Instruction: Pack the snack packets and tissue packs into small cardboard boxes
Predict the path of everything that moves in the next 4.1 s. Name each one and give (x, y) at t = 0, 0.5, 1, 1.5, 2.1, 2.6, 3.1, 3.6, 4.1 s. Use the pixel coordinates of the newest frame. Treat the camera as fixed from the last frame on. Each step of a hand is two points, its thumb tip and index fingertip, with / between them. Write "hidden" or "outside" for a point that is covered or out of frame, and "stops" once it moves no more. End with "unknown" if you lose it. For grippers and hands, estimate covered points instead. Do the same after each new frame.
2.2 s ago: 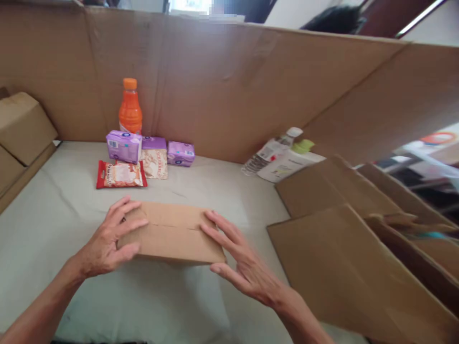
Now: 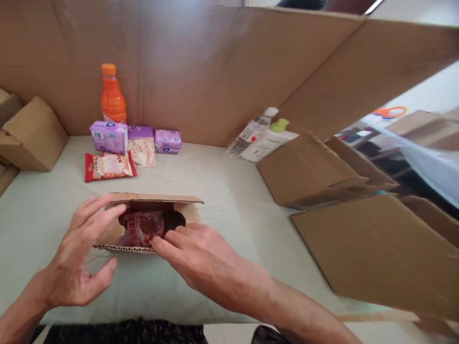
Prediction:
wide taped cardboard box: (147, 226) (147, 229) (134, 225) (118, 214) (119, 233) (116, 233) (116, 216) (129, 212) (125, 218)
red snack packet: (110, 166) (110, 166) (110, 166) (102, 163) (127, 221) (122, 227) (127, 210) (127, 210) hidden
left hand: (109, 249)/(122, 213) (104, 252)/(119, 257) (99, 257)/(103, 265) (87, 257)/(103, 255) (81, 257)/(96, 259) (89, 258)/(102, 247) (93, 233)/(83, 208) (95, 228)/(89, 208) (101, 244)/(112, 220)
right hand: (172, 250)/(163, 253) (169, 229)/(163, 194) (130, 155)/(125, 158) (111, 158)/(111, 161) (156, 219)/(150, 223) (139, 225)/(135, 228) (177, 187)/(167, 184) (175, 208)/(168, 177) (170, 236)/(158, 205)

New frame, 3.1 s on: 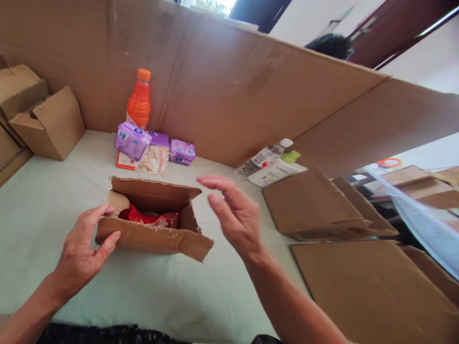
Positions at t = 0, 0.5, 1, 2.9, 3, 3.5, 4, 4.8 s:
wide taped cardboard box: (154, 220) (159, 217) (152, 222) hidden hidden (28, 163) stops
narrow taped cardboard box: (373, 289) (373, 289) (373, 289) hidden (241, 236) (173, 221) (169, 218) (178, 218)
purple tissue pack: (132, 140) (132, 140) (132, 140) (132, 140) (132, 140) (132, 140) (132, 142) (164, 215)
left hand: (112, 231)/(110, 203) (113, 226)/(113, 204) (114, 243)/(131, 221) (144, 224)/(143, 191) (156, 240)/(165, 205) (127, 234)/(146, 229) (129, 236)/(150, 229) (138, 236)/(155, 233)
right hand: (210, 201)/(196, 195) (204, 221)/(197, 188) (186, 247)/(178, 214) unknown

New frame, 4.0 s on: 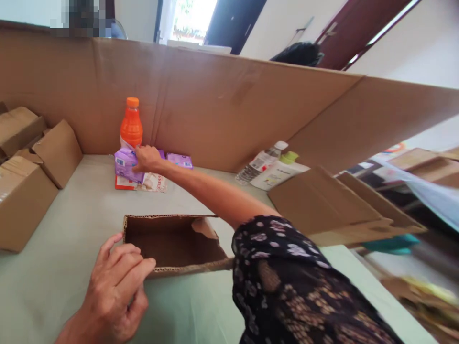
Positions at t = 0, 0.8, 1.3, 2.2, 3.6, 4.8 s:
narrow taped cardboard box: (174, 246) (185, 245) (182, 243) (173, 247) (81, 155) (81, 155)
cardboard box with frayed flaps: (334, 207) (334, 207) (334, 207) (334, 207) (334, 198) (161, 229)
purple tissue pack: (129, 163) (169, 241) (185, 251) hidden hidden hidden
left hand: (133, 272)/(155, 263) (143, 271)/(161, 267) (139, 267)/(149, 250) (134, 279)/(146, 255) (105, 227)/(98, 205) (117, 261)/(135, 258)
right hand: (135, 167)/(137, 154) (193, 252)/(180, 235) (203, 222)/(191, 212) (215, 253)/(207, 229) (337, 184)/(336, 198) (166, 192)/(166, 193)

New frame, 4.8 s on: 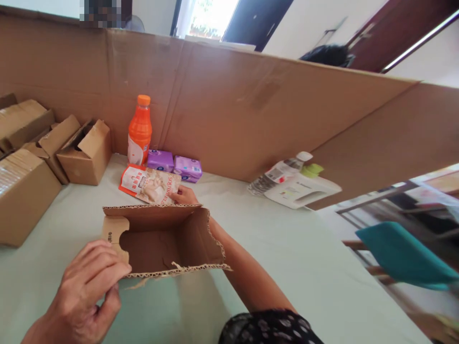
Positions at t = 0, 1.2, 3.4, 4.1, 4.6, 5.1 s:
cardboard box with frayed flaps: (164, 241) (156, 276) (171, 270) (170, 256) (168, 265) (165, 264)
white and orange Squirrels snack pouch: (151, 185) (301, 207) (142, 270) (167, 255) (167, 255) hidden
left hand: (113, 275)/(133, 275) (102, 280)/(121, 273) (103, 284)/(111, 292) (115, 277)/(121, 265) (120, 271)/(123, 261) (123, 252)/(139, 236)
right hand: (171, 199)/(171, 200) (264, 229)/(245, 227) (162, 268)/(147, 257) (242, 274)/(228, 274) (230, 338)/(207, 276) (209, 308)/(200, 255)

